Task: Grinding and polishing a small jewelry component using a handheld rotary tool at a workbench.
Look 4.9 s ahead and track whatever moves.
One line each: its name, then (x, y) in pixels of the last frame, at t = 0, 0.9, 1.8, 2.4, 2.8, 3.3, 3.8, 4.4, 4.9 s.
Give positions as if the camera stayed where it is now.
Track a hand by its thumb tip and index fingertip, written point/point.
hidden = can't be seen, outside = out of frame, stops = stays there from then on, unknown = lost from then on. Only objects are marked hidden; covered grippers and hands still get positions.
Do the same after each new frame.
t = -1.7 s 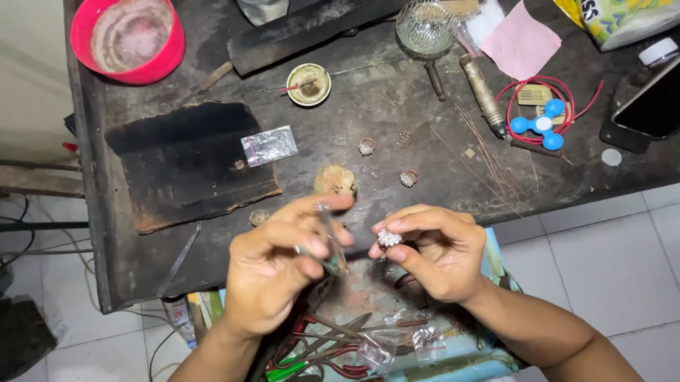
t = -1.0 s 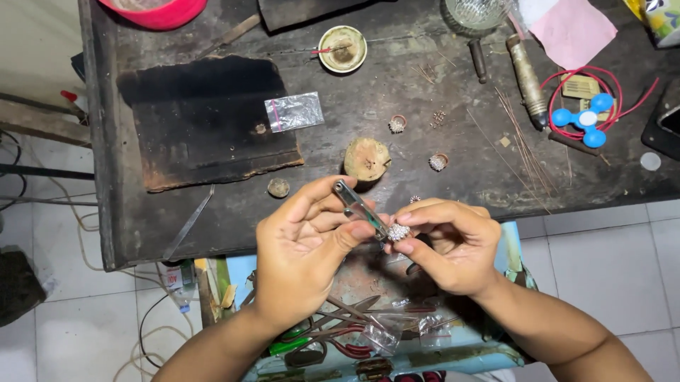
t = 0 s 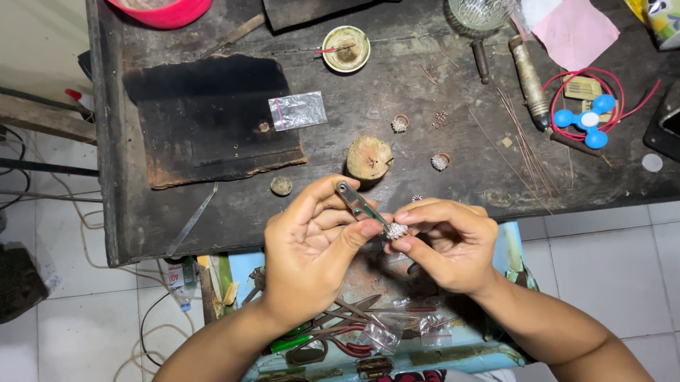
left hand: (376, 226)/(356, 188) (370, 218)/(361, 208) (377, 225)/(362, 199) (377, 226)/(363, 204) (372, 223)/(363, 212) (374, 227)/(359, 202) stops
right hand: (394, 241)/(401, 221) (387, 243)/(394, 226) (385, 247)/(400, 226) (385, 246)/(400, 226) (382, 249)/(399, 230) (389, 243)/(404, 222) (387, 247)/(403, 225) stops

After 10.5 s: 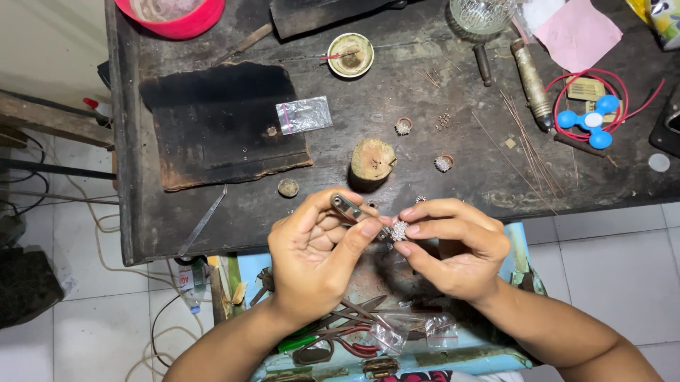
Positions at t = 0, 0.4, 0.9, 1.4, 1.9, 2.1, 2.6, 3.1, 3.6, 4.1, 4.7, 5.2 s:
metal nail clipper with green lever: (360, 215) (365, 217) (365, 218) (362, 220) (362, 221) (364, 223) (362, 222) (366, 228) (368, 227) (366, 223) stops
ring with white stone cluster: (398, 230) (397, 232) (396, 233) (393, 235) (400, 242) (405, 248) (406, 243) (406, 241) (406, 243) (402, 239) (397, 241) (402, 236)
left hand: (375, 225)/(361, 205) (381, 229)/(367, 206) (380, 228)/(366, 207) (376, 226)/(367, 214) (374, 228)/(364, 209) (374, 238)/(365, 211) (376, 246)/(354, 187) (382, 249)/(362, 210) (384, 245)/(366, 213) (382, 238)/(365, 212) (373, 229)/(365, 216) (374, 233)/(361, 209)
right hand: (397, 240)/(411, 234) (392, 244)/(412, 233) (389, 248)/(410, 236) (386, 253)/(407, 238) (392, 262)/(414, 244) (395, 270)/(421, 247) (398, 272)/(423, 246) (406, 254)/(421, 238) (399, 257)/(422, 244) (394, 254)/(419, 244) stops

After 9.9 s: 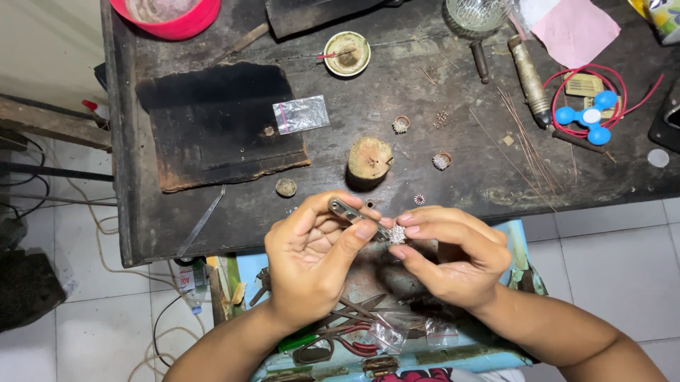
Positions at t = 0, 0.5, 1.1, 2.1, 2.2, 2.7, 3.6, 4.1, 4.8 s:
metal nail clipper with green lever: (358, 218) (362, 219) (361, 223) (363, 217) (363, 217) (363, 223) (362, 221) (364, 221) (370, 230)
left hand: (370, 228)/(360, 208) (376, 232)/(366, 208) (371, 227)/(364, 214) (378, 234)/(365, 205) (379, 234)/(366, 207) (375, 233)/(368, 215) (376, 236)/(365, 209) (380, 237)/(367, 210) (375, 237)/(371, 221)
right hand: (393, 246)/(411, 232) (391, 249)/(409, 238) (387, 252)/(407, 243) (391, 248)/(408, 240) (391, 248)/(409, 242) (390, 251)/(407, 243) (395, 248)/(411, 238) (392, 250)/(411, 241) (391, 256)/(411, 247)

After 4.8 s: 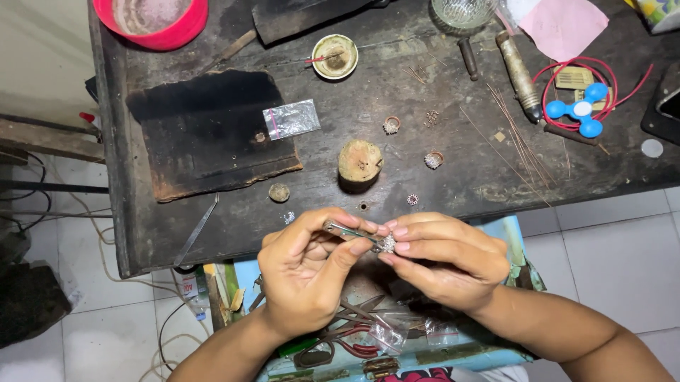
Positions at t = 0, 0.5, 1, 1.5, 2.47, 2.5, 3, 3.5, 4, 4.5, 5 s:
metal nail clipper with green lever: (353, 233) (353, 239) (364, 280) (367, 278) (329, 283) (328, 279) (342, 272) stops
ring with white stone cluster: (388, 244) (398, 251) (413, 266) (415, 265) (420, 192) (418, 190) (418, 149) (330, 145) (334, 162) (339, 163) (332, 165)
long rusty metal file: (360, 312) (360, 312) (360, 312) (360, 312) (360, 312) (360, 312) (319, 298) (215, 252) (282, 228) (305, 196) (318, 173)
left hand: (363, 240)/(358, 224) (361, 258)/(348, 222) (387, 317)/(358, 253) (389, 313)/(360, 249) (330, 310)/(330, 277) (330, 306)/(333, 273) (280, 316)/(304, 296) (230, 298)/(211, 287) (290, 264)/(280, 251) (321, 236)/(315, 220) (327, 219)/(323, 206)
right hand: (381, 258)/(401, 248) (397, 262)/(413, 251) (417, 280)/(441, 269) (422, 279)/(428, 258) (416, 201)/(428, 183) (415, 201)/(424, 185) (413, 158)/(420, 138) (323, 156)/(327, 137) (337, 171)/(332, 152) (343, 164)/(338, 155) (340, 166)/(334, 159)

